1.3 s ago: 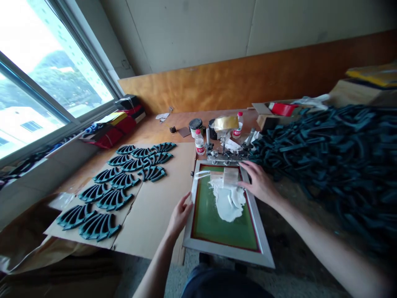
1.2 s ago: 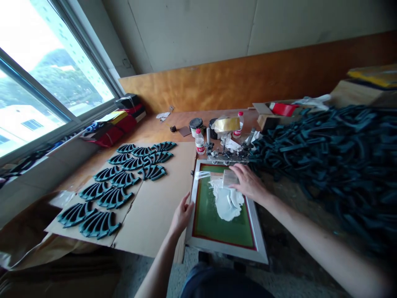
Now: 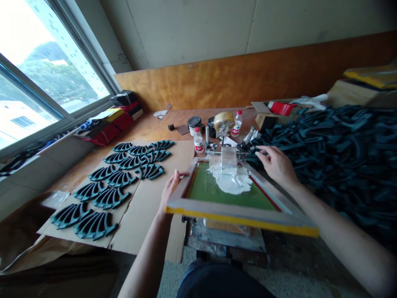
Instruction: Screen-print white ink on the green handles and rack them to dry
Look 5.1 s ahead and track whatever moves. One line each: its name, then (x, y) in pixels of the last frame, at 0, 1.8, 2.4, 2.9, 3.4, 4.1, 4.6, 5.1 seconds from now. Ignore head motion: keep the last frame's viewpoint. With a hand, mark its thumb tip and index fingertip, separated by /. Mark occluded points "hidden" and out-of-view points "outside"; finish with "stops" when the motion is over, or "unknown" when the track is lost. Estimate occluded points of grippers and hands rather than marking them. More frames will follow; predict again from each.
screen-printing frame with green mesh: (231, 192) (226, 208) (222, 209) (222, 209) (238, 153) (188, 147) (188, 147) (223, 207)
small ink squeegee: (229, 157) (229, 157) (230, 211) (233, 202) (227, 139) stops
green plastic handle: (255, 151) hidden hidden hidden (232, 204) (163, 217) (167, 212) (167, 212)
left hand: (179, 172)/(189, 176) (185, 187)/(189, 186) (192, 201)/(190, 195) (192, 201)/(189, 193) (177, 148)/(186, 155) (167, 209)/(167, 218) (178, 169)/(180, 177) (186, 196)/(189, 193)

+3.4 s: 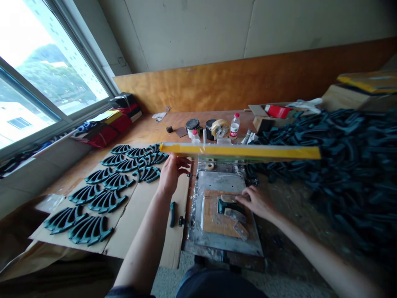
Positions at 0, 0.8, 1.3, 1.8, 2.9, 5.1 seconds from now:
screen-printing frame with green mesh: (236, 155) (186, 149) (186, 149) (221, 209) (220, 210) (226, 206)
small ink squeegee: (224, 142) (224, 142) (224, 142) (224, 142) (224, 182) (224, 166)
green plastic handle: (230, 206) (159, 220) (164, 216) stops
green plastic handle: hidden hidden (248, 205) hidden hidden (156, 222)
left hand: (174, 151)/(183, 157) (165, 212)/(164, 221) (175, 172)/(178, 179) (183, 198)/(186, 196) (188, 206)/(184, 197) (175, 194)/(185, 196)
right hand: (241, 194)/(245, 195) (333, 218)/(338, 215) (255, 206)/(251, 203) unknown

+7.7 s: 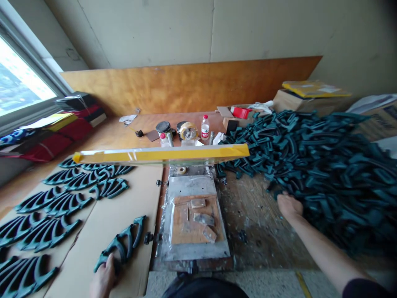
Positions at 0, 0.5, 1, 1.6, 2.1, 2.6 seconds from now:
screen-printing frame with green mesh: (164, 156) (164, 156) (197, 212) (196, 212) (194, 214) (208, 165)
small ink squeegee: hidden hidden (193, 170) (193, 224) (186, 198) (180, 154)
right hand: (286, 201)/(282, 205) (202, 215)/(197, 210) (215, 194)/(211, 191) (200, 220)/(199, 225) (193, 203)/(187, 195) (210, 196)/(215, 197)

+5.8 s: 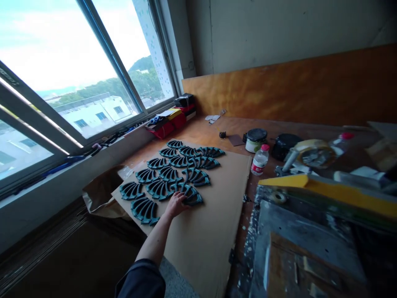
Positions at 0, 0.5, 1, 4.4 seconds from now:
screen-printing frame with green mesh: (329, 199) (329, 199) (306, 268) (303, 281)
bunch of green handles: (187, 195) (194, 200) stops
left hand: (188, 207)/(188, 197) (221, 193)/(218, 185) (261, 225)/(263, 227) (260, 232)/(261, 233)

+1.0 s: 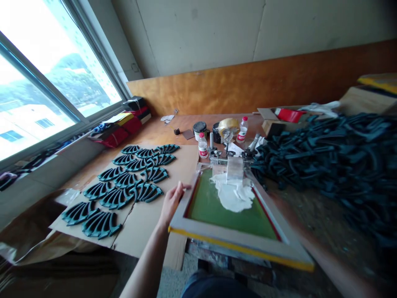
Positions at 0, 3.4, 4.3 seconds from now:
screen-printing frame with green mesh: (231, 207) (231, 215) (226, 216)
small ink squeegee: (234, 169) (234, 169) (230, 220)
left hand: (184, 185)/(191, 188) (185, 191)/(192, 192) (195, 208)/(193, 202)
right hand: (260, 199)/(254, 191) (258, 203)/(251, 201) (239, 219)/(231, 221)

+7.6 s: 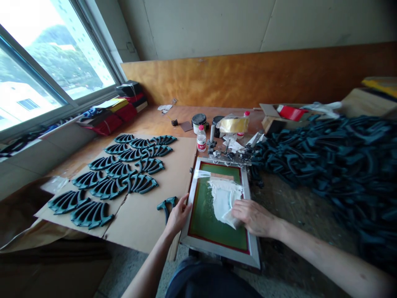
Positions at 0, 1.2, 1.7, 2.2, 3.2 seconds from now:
screen-printing frame with green mesh: (219, 209) (242, 149) (242, 149) (242, 149) (224, 213)
small ink squeegee: (231, 215) hidden hidden hidden (230, 173)
green plastic handle: hidden (230, 204) (198, 209) (166, 215) (154, 212)
left hand: (190, 203)/(189, 195) (193, 168)/(198, 168) unknown
right hand: (238, 215)/(235, 219) (236, 206)/(238, 207) (351, 193)/(340, 187) (334, 186)/(333, 182) (260, 195)/(258, 196)

